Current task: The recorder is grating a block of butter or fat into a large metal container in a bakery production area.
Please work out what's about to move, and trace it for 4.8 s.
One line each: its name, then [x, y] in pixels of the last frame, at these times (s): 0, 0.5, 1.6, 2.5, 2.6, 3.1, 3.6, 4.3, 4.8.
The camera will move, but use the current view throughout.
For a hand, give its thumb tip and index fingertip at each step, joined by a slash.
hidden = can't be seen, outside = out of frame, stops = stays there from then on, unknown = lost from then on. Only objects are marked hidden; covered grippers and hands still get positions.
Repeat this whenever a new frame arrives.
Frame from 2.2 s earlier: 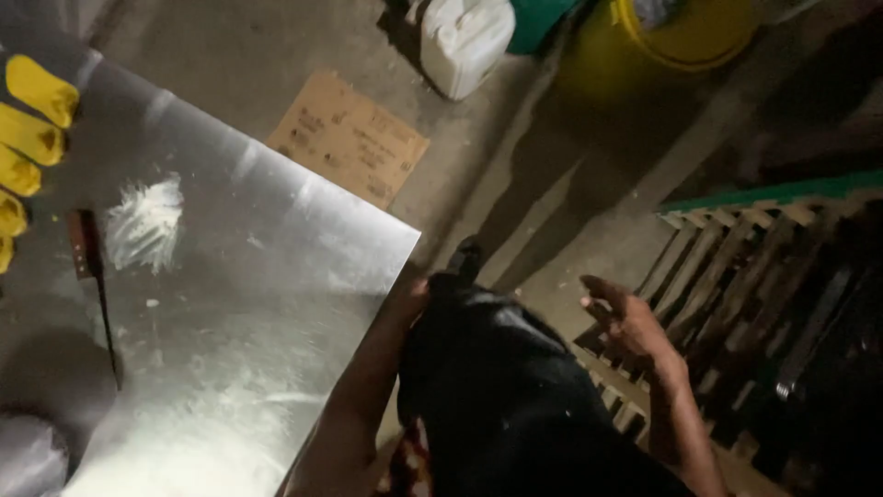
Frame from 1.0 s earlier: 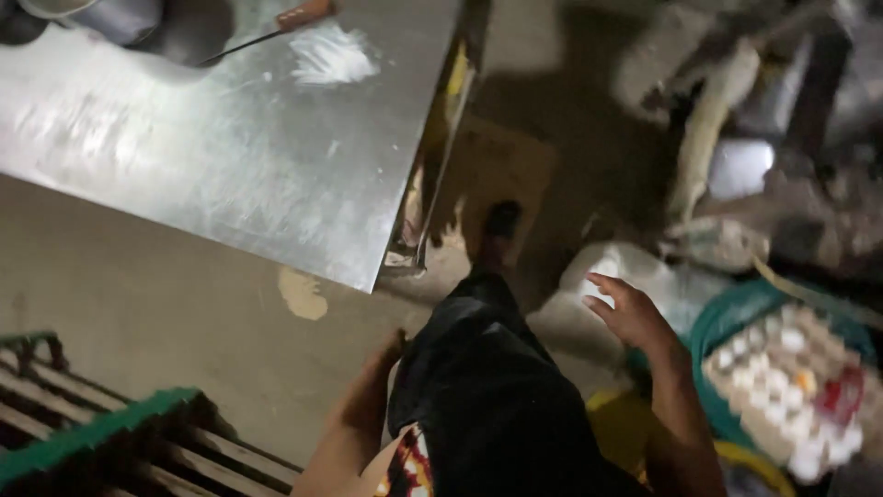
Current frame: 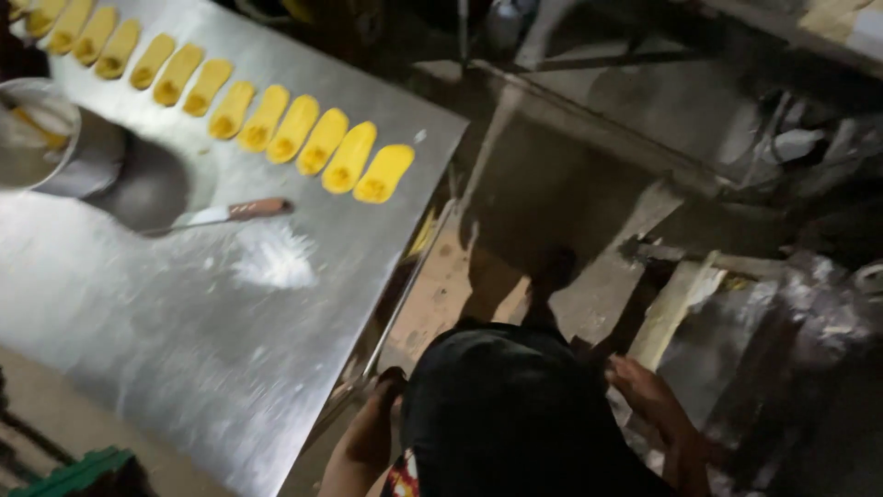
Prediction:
left hand: [389, 402]/[387, 378] [490, 306]/[486, 300] [519, 71]/[511, 75] [517, 141]/[509, 150] [495, 111]/[485, 122] outside outside outside outside
right hand: [615, 364]/[609, 355] [707, 231]/[695, 223] outside outside outside outside outside outside outside

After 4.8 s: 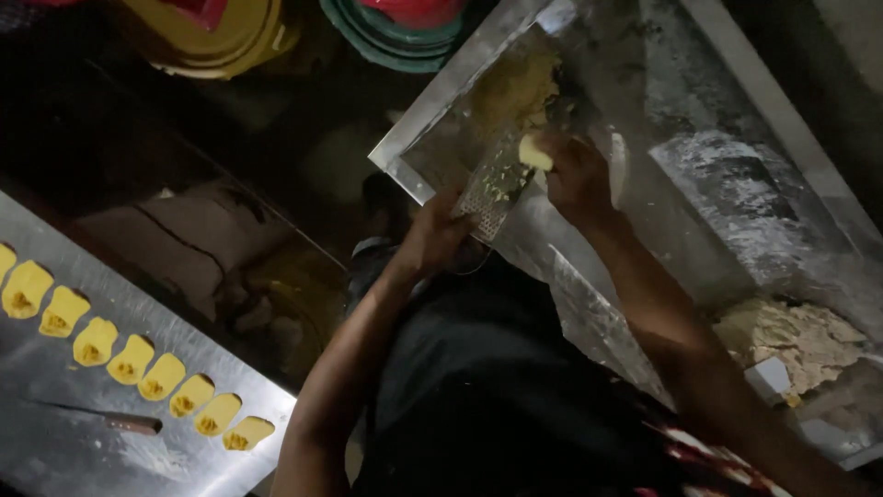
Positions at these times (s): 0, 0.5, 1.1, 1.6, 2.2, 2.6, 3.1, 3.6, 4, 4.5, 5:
flat metal grater: [494, 189] [478, 185] [492, 172] [493, 173] [495, 173] [496, 173] [501, 173] [510, 162] [509, 152] [505, 149] [510, 145]
pale yellow butter block: [535, 152] [520, 158] [534, 142] [520, 154] [526, 135] [508, 154] [508, 148] [545, 125] [528, 153] [523, 151] [529, 146]
left hand: [475, 219]/[470, 189] [476, 210]/[473, 178] [480, 200]/[482, 169] [480, 200]/[482, 171] [480, 198]/[478, 172] [479, 197]/[475, 160] [478, 193]/[475, 158] [477, 199]/[479, 166] [476, 193]/[473, 157] [481, 187]/[483, 150] [477, 190]/[484, 154]
right hand: [546, 166]/[533, 150] [538, 163]/[514, 154] [543, 154]/[526, 141] [536, 155]/[518, 146] [540, 149]/[518, 129] [537, 146]/[518, 132] [529, 152]/[516, 125] [548, 142]/[545, 117] [531, 150]/[531, 138] [528, 136]/[527, 140] [533, 131]/[536, 138]

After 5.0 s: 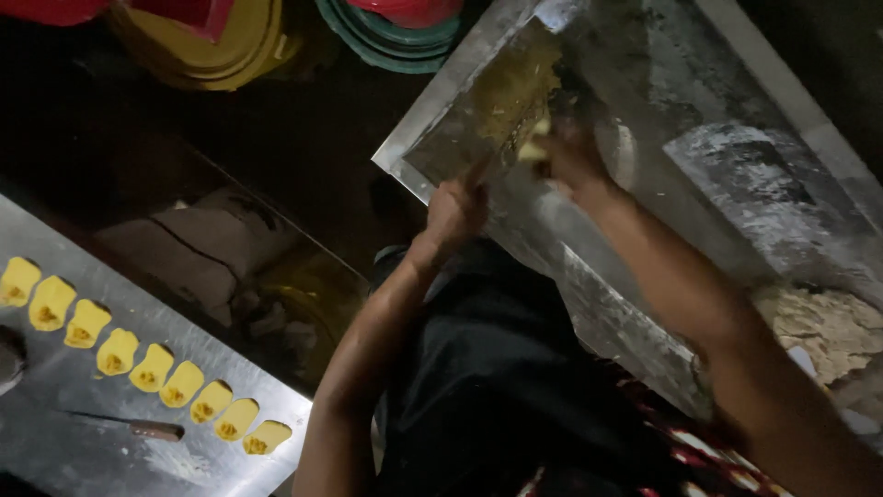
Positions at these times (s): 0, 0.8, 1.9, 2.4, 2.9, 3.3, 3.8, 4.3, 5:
pale yellow butter block: [534, 141] [537, 137] [544, 122] [533, 126] [519, 143] [529, 131] [522, 143] [535, 135] [540, 126]
right hand: [536, 125]/[540, 132] [536, 119]/[532, 128] [535, 132]/[542, 117] [528, 127]/[538, 116] [530, 128]/[540, 126] [529, 128]/[541, 113] [533, 125]/[535, 125] [542, 118]/[545, 111] [541, 118]/[542, 115]

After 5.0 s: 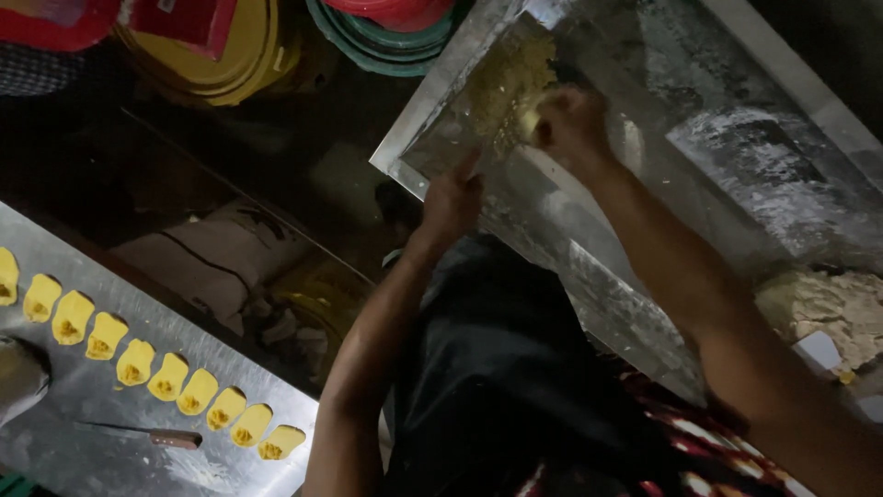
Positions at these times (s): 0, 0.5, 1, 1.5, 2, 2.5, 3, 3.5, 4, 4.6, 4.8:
flat metal grater: [502, 131] [499, 135] [507, 148] [495, 139] [510, 125] [502, 121] [502, 129] [490, 132] [495, 125] [495, 131] [505, 124]
pale yellow butter block: [531, 120] [518, 131] [534, 129] [532, 145] [534, 129] [511, 136] [535, 114] [510, 121] [516, 120] [511, 123] [537, 103]
left hand: [478, 181]/[478, 148] [481, 183]/[478, 148] [476, 190]/[477, 148] [436, 164]/[426, 134] [466, 173]/[457, 144] [464, 166]/[478, 131] [467, 152]/[473, 130] [459, 165]/[464, 127] [464, 157]/[470, 124] stops
right hand: [531, 112]/[532, 110] [526, 115]/[529, 119] [529, 137]/[541, 113] [524, 140]/[538, 142] [523, 125]/[540, 124] [514, 128]/[527, 137] [524, 131]/[548, 97] [517, 129]/[531, 103] [519, 120]/[542, 96] [520, 122]/[535, 102] [524, 116]/[535, 103]

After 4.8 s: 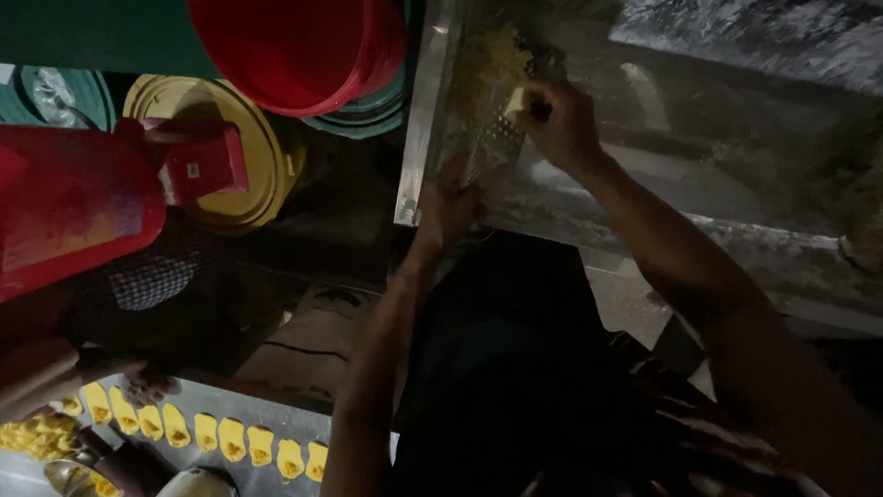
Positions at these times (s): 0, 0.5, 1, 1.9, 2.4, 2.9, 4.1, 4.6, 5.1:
pale yellow butter block: [517, 104] [503, 121] [497, 133] [501, 131] [522, 101] [508, 120] [502, 144] [525, 104] [504, 138]
left hand: [476, 188]/[469, 154] [472, 193]/[466, 149] [475, 186]/[467, 147] [474, 184]/[473, 157] [476, 185]/[467, 157] [477, 181]/[465, 142] [477, 180]/[476, 152] [480, 188]/[475, 157] [482, 184]/[477, 171]
right hand: [510, 122]/[515, 104] [499, 137]/[504, 110] [505, 130]/[515, 120] [513, 129]/[513, 105] [523, 118]/[526, 112] [519, 130]/[508, 100] [523, 130]/[510, 111] [525, 115]/[523, 103] [513, 130]/[509, 116]

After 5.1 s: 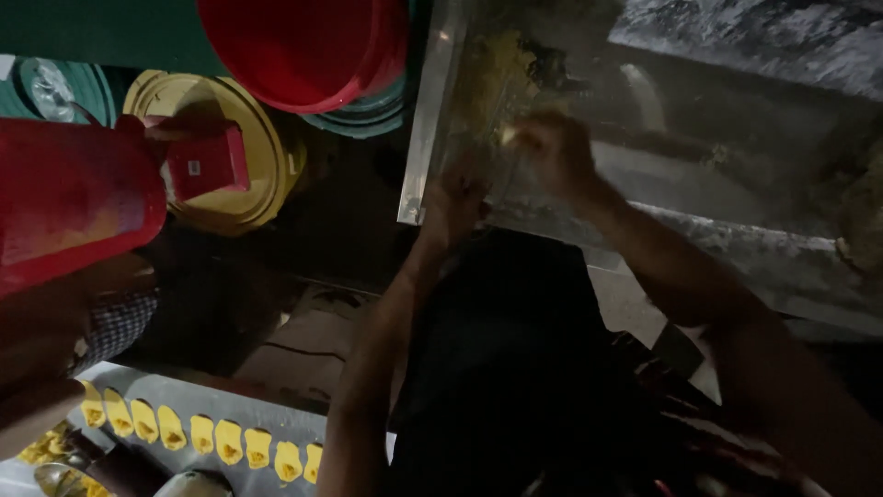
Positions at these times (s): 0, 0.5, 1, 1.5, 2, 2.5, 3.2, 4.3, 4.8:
pale yellow butter block: [509, 135] [518, 106] [517, 121] [518, 114] [506, 129] [527, 98] [511, 111] [524, 102] [506, 128]
left hand: [486, 182]/[481, 169] [481, 179]/[469, 147] [480, 175]/[469, 149] stops
right hand: [519, 127]/[515, 114] [515, 120]/[520, 95] [523, 124]/[524, 101] [518, 134]/[520, 105] [519, 119]/[521, 116] [524, 117]/[523, 107] [517, 117]/[517, 100] [529, 109]/[525, 89] [522, 122]/[525, 113]

